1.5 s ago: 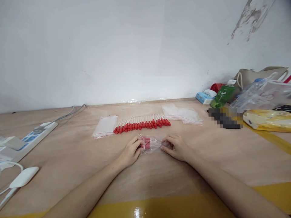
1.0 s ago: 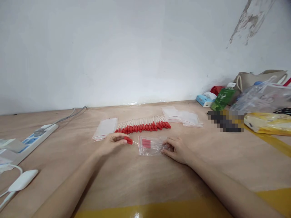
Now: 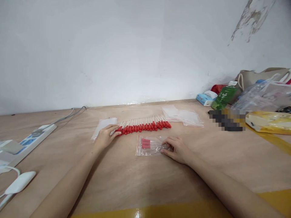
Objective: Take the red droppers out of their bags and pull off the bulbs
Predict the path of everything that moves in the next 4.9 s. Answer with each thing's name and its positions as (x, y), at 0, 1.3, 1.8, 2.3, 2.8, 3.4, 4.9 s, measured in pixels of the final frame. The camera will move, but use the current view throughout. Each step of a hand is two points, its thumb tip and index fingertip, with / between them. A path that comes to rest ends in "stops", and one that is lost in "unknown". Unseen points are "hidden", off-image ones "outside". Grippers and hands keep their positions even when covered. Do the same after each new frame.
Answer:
clear zip bag: (151, 146) (151, 150) (151, 149) (152, 150) (153, 150) (153, 150) (156, 150)
dropper with red bulb: (146, 147) (143, 152) (134, 142) (125, 116) (138, 126) (137, 119) hidden
left hand: (121, 131)/(121, 128) (144, 155)/(141, 153) (134, 143)/(134, 139) (125, 118)/(126, 114) (140, 126)/(141, 124) (140, 121)/(140, 119) (145, 147)/(144, 145)

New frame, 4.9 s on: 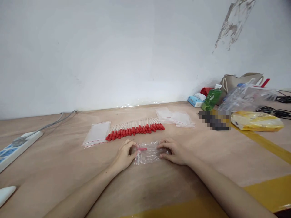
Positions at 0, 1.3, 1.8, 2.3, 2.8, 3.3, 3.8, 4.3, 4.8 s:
clear zip bag: (149, 153) (151, 156) (148, 164) (97, 126) (97, 129) stops
red dropper bulb: hidden hidden hidden hidden hidden (109, 131) (119, 128) (141, 149) (134, 149)
clear glass dropper tube: hidden hidden hidden hidden hidden (116, 127) (126, 123) (150, 147) (143, 147)
left hand: (140, 151)/(139, 149) (144, 162)/(151, 148) (143, 163)/(140, 156) (92, 129)/(87, 125) (109, 135)/(110, 130) (111, 134)/(112, 131) (117, 132)/(118, 129) (138, 152)/(141, 150) (136, 150)/(138, 149)
right hand: (161, 156)/(157, 149) (163, 164)/(155, 146) (163, 159)/(155, 144) (163, 151)/(158, 144) (163, 151)/(158, 145) (163, 151)/(158, 144) (163, 151)/(158, 138) (154, 151)/(151, 141) (144, 148)/(142, 146)

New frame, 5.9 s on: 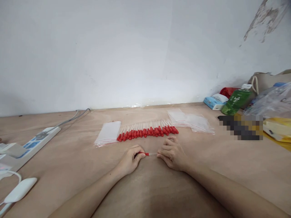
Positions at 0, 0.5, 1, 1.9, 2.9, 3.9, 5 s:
red dropper bulb: (145, 154) (120, 132) (113, 133) hidden (115, 135) stops
red dropper bulb: hidden hidden hidden (123, 133) (148, 157) (109, 132) (111, 136)
clear glass dropper tube: (154, 154) (163, 141) (161, 147) hidden hidden hidden hidden
clear glass dropper tube: hidden hidden hidden (128, 124) (155, 155) (165, 141) (162, 147)
left hand: (144, 152)/(144, 157) (119, 135)/(120, 130) (114, 135)/(112, 132) (123, 136)/(124, 131) (149, 160)/(152, 152) (109, 134)/(106, 126) (108, 136)/(110, 133)
right hand: (160, 153)/(163, 157) (166, 143)/(163, 143) (162, 152)/(161, 149) (159, 156)/(158, 145) (159, 154)/(157, 154) (170, 144)/(167, 144) (162, 153)/(162, 145)

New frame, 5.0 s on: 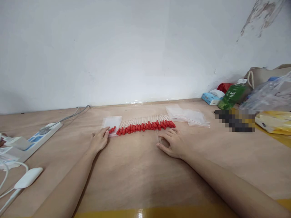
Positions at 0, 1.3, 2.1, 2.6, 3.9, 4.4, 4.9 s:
red dropper bulb: hidden (141, 135) (146, 148) (147, 150) (111, 127) (112, 130) hidden
clear glass dropper tube: hidden (150, 128) (153, 148) (153, 150) (162, 136) hidden hidden
left hand: (107, 131)/(110, 128) (138, 137)/(139, 135) (148, 149)/(149, 149) (145, 149)/(147, 152) (111, 129)/(108, 126) (115, 130)/(114, 129) (129, 129)/(129, 126)
right hand: (159, 144)/(159, 138) (160, 142)/(162, 127) (156, 148)/(155, 149) (157, 150)/(155, 151) (163, 138)/(163, 137) (159, 141)/(161, 136) (165, 135)/(163, 134)

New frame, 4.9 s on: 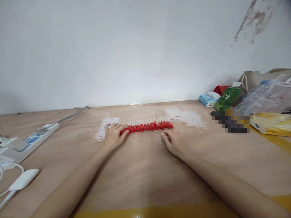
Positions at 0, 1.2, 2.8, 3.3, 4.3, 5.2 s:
red dropper bulb: (123, 131) (144, 148) (137, 139) (126, 137) (106, 132) (106, 132)
clear glass dropper tube: hidden (153, 148) (161, 138) hidden hidden hidden
left hand: (127, 130)/(128, 127) (145, 151)/(147, 144) (134, 142)/(136, 135) unknown
right hand: (163, 135)/(161, 135) (156, 148)/(154, 147) (161, 141)/(161, 139) (162, 141)/(162, 137) (163, 146)/(162, 135) (163, 147)/(161, 134)

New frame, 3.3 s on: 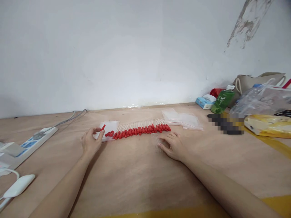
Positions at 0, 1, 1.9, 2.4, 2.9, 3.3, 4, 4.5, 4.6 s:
red dropper bulb: (124, 140) (104, 136) stops
red dropper bulb: hidden (129, 132) (129, 137) (142, 152) (141, 156) (125, 139) (104, 134) stops
clear glass dropper tube: hidden hidden (135, 130) (150, 151) (149, 156) (161, 136) (157, 144) hidden hidden
right hand: (160, 144)/(160, 140) (161, 149)/(160, 138) (161, 151)/(159, 137) (155, 152)/(152, 149) (156, 154)/(157, 156) (166, 139)/(164, 138) (159, 146)/(159, 141) (161, 144)/(161, 140) (162, 143)/(161, 140)

